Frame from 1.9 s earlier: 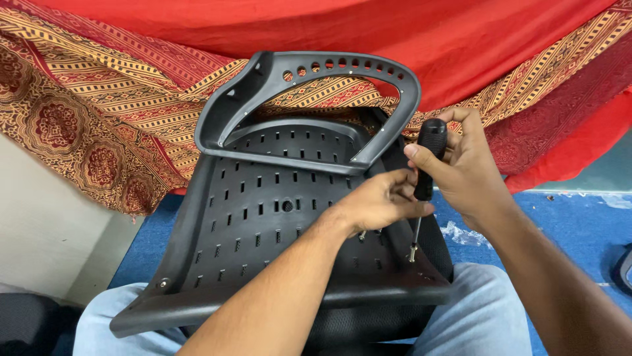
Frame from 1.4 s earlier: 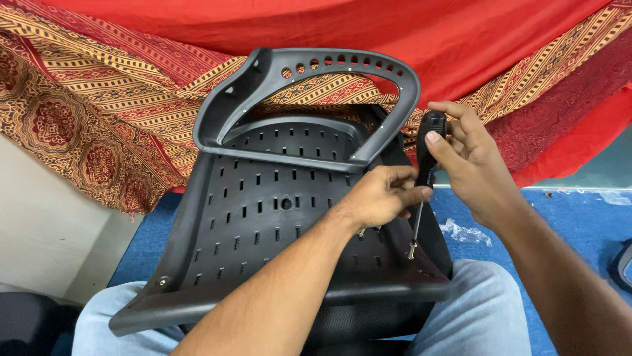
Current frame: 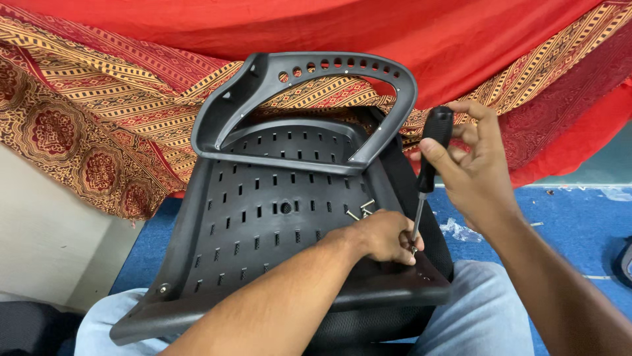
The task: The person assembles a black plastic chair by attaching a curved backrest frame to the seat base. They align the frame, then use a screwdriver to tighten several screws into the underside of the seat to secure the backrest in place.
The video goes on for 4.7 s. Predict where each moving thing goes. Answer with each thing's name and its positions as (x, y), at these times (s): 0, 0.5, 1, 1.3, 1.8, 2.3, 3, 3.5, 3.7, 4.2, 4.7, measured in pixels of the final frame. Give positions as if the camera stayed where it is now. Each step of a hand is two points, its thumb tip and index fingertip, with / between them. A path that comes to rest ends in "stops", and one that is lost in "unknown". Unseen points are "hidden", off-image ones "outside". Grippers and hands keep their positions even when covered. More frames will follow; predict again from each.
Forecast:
black-handled screwdriver: (427, 178) (469, 247) (457, 263) (450, 259) (445, 256) (438, 253) (367, 219) (419, 243) (420, 240) stops
silver screw: (412, 249) (408, 249) (395, 218) (393, 214) (389, 208) (356, 217) hidden hidden hidden hidden hidden
left hand: (411, 263)/(414, 248) (411, 254)/(412, 246) (402, 228)/(390, 218) (396, 223)/(387, 215) (394, 216)/(383, 209) (353, 224)/(345, 213) (305, 237)/(302, 215) (357, 231)/(362, 216) (365, 219)/(366, 213) (371, 217)/(368, 213) (370, 220)/(363, 211)
right hand: (427, 145)/(450, 109) (423, 203)/(427, 185) (399, 224)/(403, 213) (395, 221)/(397, 206) (391, 216)/(397, 202) (386, 212)/(391, 200) (361, 238)/(361, 226) (369, 223)/(370, 209) (372, 217)/(374, 202) (376, 216)/(379, 202) (377, 215)/(379, 203)

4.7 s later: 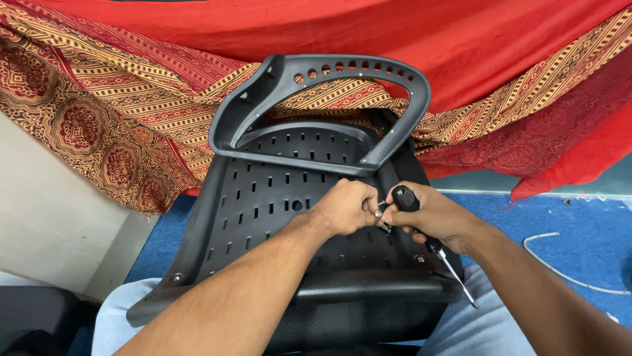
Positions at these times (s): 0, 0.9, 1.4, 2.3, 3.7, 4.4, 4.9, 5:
black-handled screwdriver: (434, 245) (446, 170) (445, 170) (448, 171) (432, 184) stops
silver screw: (378, 214) (407, 235) (408, 235) (412, 238) (422, 254) stops
left hand: (379, 223)/(372, 214) (400, 250)/(397, 242) (400, 247)/(397, 242) (411, 249)/(413, 242) (420, 253)/(426, 245) (424, 253)/(428, 247) (426, 251)/(418, 245) (427, 247)/(416, 239)
right hand: (387, 217)/(389, 206) (456, 117)/(466, 107) (455, 117)/(467, 108) (452, 117)/(465, 103) (420, 147)/(437, 113) (422, 147)/(422, 114) (417, 152)/(427, 114) (423, 149)/(429, 110)

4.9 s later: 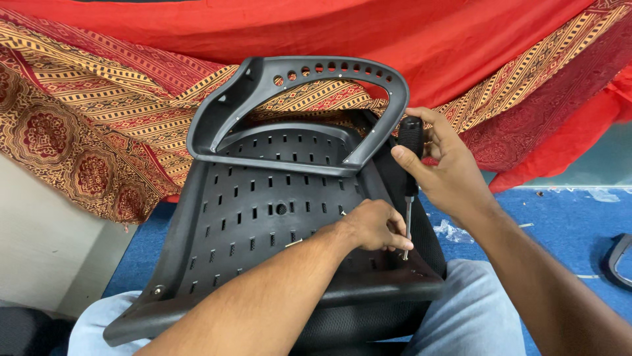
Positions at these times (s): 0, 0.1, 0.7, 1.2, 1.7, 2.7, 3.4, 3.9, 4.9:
left hand: (410, 248)/(402, 242) (410, 244)/(400, 237) (417, 187)/(394, 188) (415, 186)/(406, 190) (417, 186)/(407, 182) (419, 188)/(402, 180) (416, 187)/(414, 175) (421, 185)/(402, 175) (414, 184)/(401, 166)
right hand: (397, 152)/(406, 113) (403, 148)/(408, 110) (394, 154)/(403, 113) (403, 147)/(407, 118) (392, 157)/(403, 115) (394, 153)/(401, 121) (407, 140)/(399, 117) (394, 145)/(395, 123) (409, 140)/(402, 118)

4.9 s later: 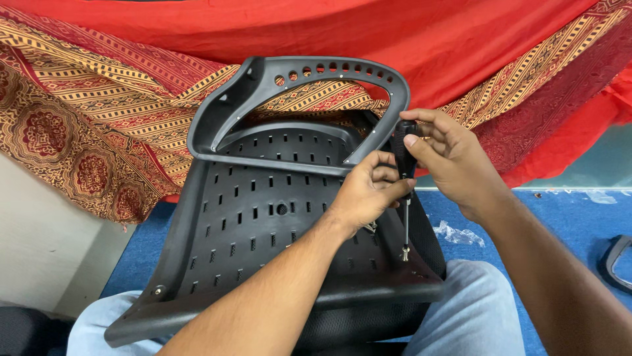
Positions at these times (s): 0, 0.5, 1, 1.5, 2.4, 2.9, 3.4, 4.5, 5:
left hand: (414, 184)/(401, 166) (422, 192)/(401, 174) (418, 189)/(405, 175) (423, 192)/(398, 181) (422, 190)/(404, 178) (418, 190)/(414, 181) (422, 188)/(401, 182) (417, 185)/(402, 184) (418, 185)/(410, 181)
right hand: (409, 140)/(402, 118) (395, 149)/(398, 122) (408, 141)/(406, 123) (403, 145)/(399, 118) (400, 145)/(401, 121) (412, 139)/(410, 121) (405, 145)/(412, 121) stops

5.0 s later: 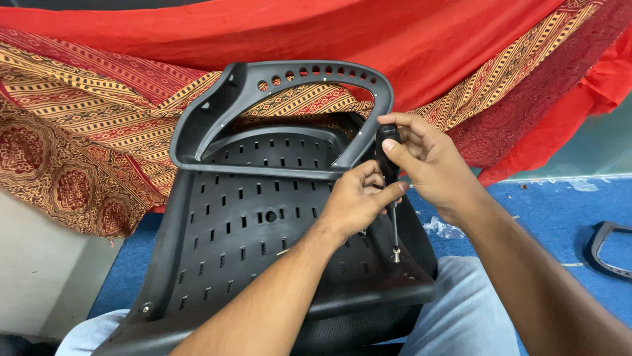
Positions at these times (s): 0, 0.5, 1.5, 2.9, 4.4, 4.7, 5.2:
left hand: (405, 187)/(396, 183) (405, 186)/(392, 188) (407, 195)/(399, 174) (415, 195)/(401, 177) (415, 199)/(403, 183) (413, 199)/(401, 188) (412, 200)/(408, 188)
right hand: (385, 146)/(378, 121) (380, 150)/(379, 124) (393, 156)/(400, 127) (387, 158)/(392, 128) (384, 160)/(395, 126) (392, 149)/(396, 125) (391, 159)/(388, 128)

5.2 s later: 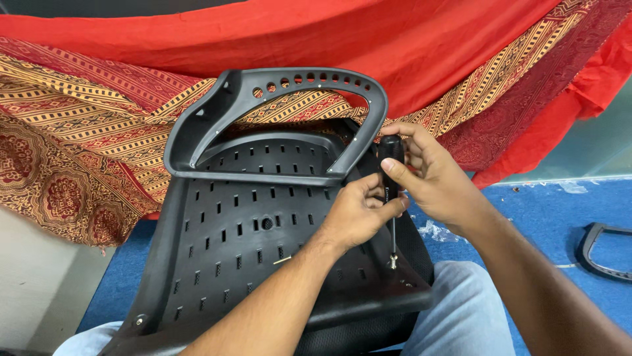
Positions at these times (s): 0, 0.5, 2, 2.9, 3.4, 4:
left hand: (406, 205)/(403, 193) (406, 205)/(395, 193) (402, 206)/(391, 198) (403, 206)/(393, 196) (401, 205)/(386, 204) (403, 207)/(384, 204)

